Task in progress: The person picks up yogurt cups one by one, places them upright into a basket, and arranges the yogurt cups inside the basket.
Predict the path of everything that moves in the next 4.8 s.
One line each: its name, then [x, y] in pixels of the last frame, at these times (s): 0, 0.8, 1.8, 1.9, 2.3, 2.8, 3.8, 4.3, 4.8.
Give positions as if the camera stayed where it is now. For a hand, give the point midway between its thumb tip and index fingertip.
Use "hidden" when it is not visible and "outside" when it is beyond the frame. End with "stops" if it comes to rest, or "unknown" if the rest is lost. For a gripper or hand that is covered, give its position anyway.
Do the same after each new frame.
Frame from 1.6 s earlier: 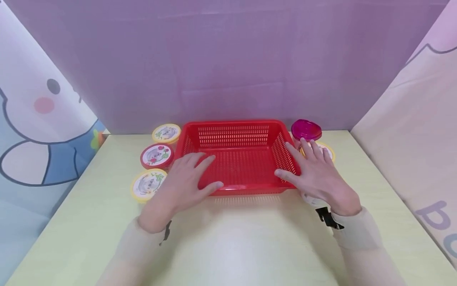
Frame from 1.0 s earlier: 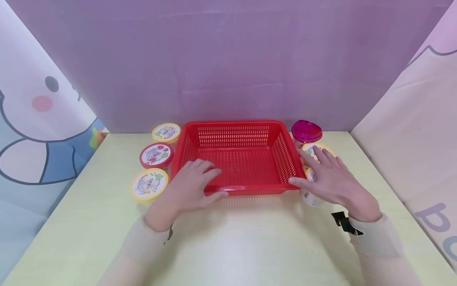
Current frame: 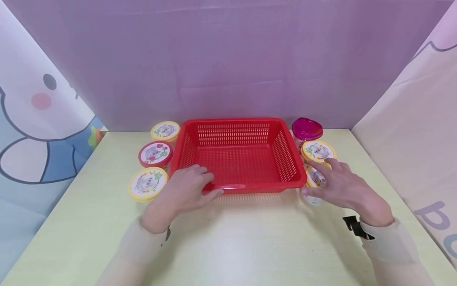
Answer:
yogurt cup with yellow lid: [317, 185] [318, 187] [319, 189] [320, 189] [322, 183] [323, 173] [318, 156] [304, 152] [284, 152]
right hand: [301, 176] [303, 179] [303, 183] [303, 182] [305, 178] [309, 168] [304, 152] [293, 148] [273, 149]

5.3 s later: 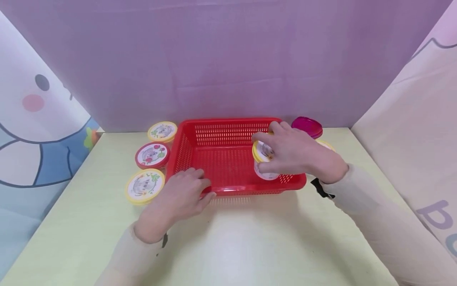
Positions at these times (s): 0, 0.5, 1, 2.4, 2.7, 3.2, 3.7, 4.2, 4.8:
yogurt cup with yellow lid: [268, 157] [254, 162] [245, 167] [243, 171] stops
right hand: [257, 157] [241, 163] [232, 168] [224, 170] unknown

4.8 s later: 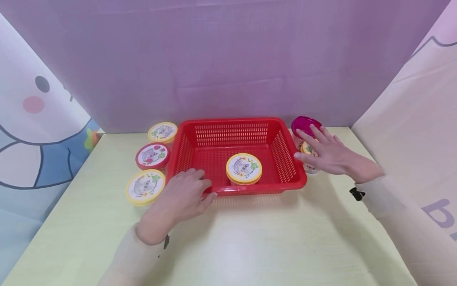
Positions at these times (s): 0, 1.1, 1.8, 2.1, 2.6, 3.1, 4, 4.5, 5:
yogurt cup with yellow lid: [316, 156] [315, 155] [316, 160] [315, 165] [316, 166] [316, 159] [316, 145] [308, 140] [291, 141]
right hand: [297, 144] [301, 152] [301, 158] [300, 161] [301, 162] [302, 155] [303, 139] [294, 134] [279, 135]

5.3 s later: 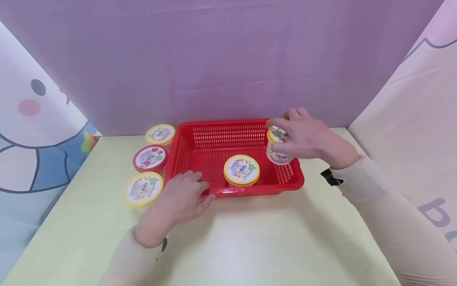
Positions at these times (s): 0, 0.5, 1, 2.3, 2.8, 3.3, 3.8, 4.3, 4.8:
yogurt cup with yellow lid: [281, 144] [271, 146] [268, 152] [267, 165] [264, 165] [265, 166] [266, 167] stops
right hand: [270, 137] [261, 144] [257, 151] [254, 167] [251, 171] [253, 170] [252, 172] stops

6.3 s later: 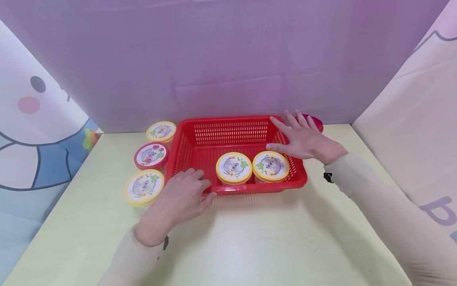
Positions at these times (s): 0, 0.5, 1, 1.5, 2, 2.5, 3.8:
pink yogurt cup with magenta lid: [307, 130] [307, 130] [307, 130] [307, 130] [304, 131] [303, 132] [301, 117]
right hand: [270, 133] [282, 120] [289, 113] [295, 119] [295, 123] [293, 125] [296, 106]

